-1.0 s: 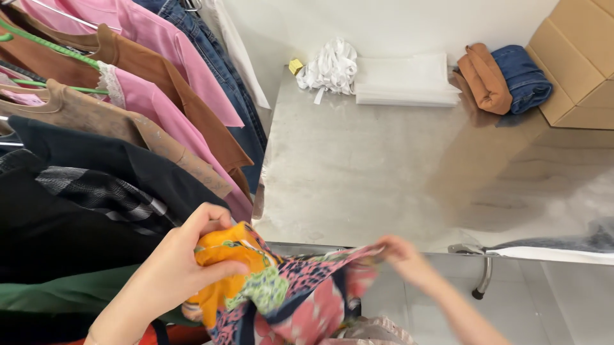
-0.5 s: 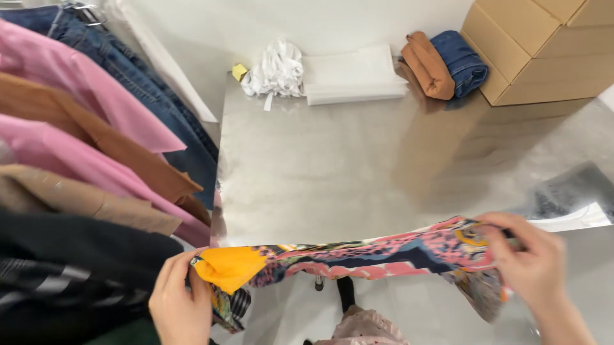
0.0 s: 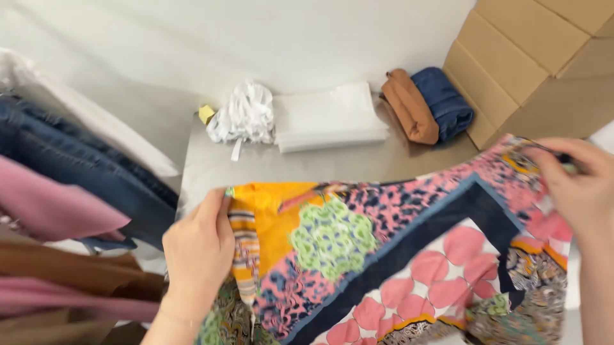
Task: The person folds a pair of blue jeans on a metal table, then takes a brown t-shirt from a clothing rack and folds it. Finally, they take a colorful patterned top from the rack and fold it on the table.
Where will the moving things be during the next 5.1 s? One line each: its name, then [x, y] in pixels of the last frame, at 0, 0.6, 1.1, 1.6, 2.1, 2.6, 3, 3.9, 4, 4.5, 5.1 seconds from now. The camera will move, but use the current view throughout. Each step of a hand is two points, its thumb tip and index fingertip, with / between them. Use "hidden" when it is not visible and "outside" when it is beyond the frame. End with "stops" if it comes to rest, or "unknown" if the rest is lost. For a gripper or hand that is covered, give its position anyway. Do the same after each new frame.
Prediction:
colorful patterned top: [393, 259] [350, 220] [351, 223] [356, 237] [361, 253] [375, 273] [373, 250] [362, 245] [363, 246] [371, 237] [352, 239]
left hand: [222, 205]/[226, 202] [259, 186]/[257, 192] [250, 199]/[242, 201] unknown
right hand: [528, 150]/[531, 149] [385, 159]/[387, 159] [407, 173]/[407, 165] [394, 264]/[393, 247] [399, 263]/[401, 246] [399, 266]/[400, 249] [424, 268]/[427, 250] [518, 268]/[548, 289] [505, 266]/[532, 286] [448, 203]/[451, 195] [397, 219]/[394, 207]

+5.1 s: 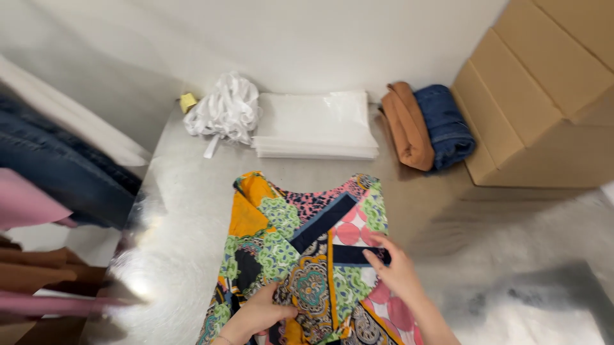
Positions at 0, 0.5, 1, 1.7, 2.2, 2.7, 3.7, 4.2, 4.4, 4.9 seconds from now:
colorful patterned top: [312, 268] [308, 260] [311, 259] [312, 273] [317, 293] [315, 317] [318, 344] outside outside [314, 328]
left hand: [299, 305]/[278, 284] [232, 244]/[218, 245] [237, 214]/[241, 208] [239, 242]/[239, 236] [243, 257]/[246, 250] [239, 282]/[245, 272] [245, 328]/[255, 305] outside [234, 325]/[247, 313] [245, 322]/[248, 306]
right hand: [365, 254]/[367, 238] [380, 214]/[392, 205] [391, 213]/[377, 205] [388, 237]/[383, 236] [393, 255]/[387, 250] [387, 281]/[385, 268] [393, 319]/[388, 302] outside/[402, 340] [394, 316]/[394, 310] [389, 309]/[393, 301]

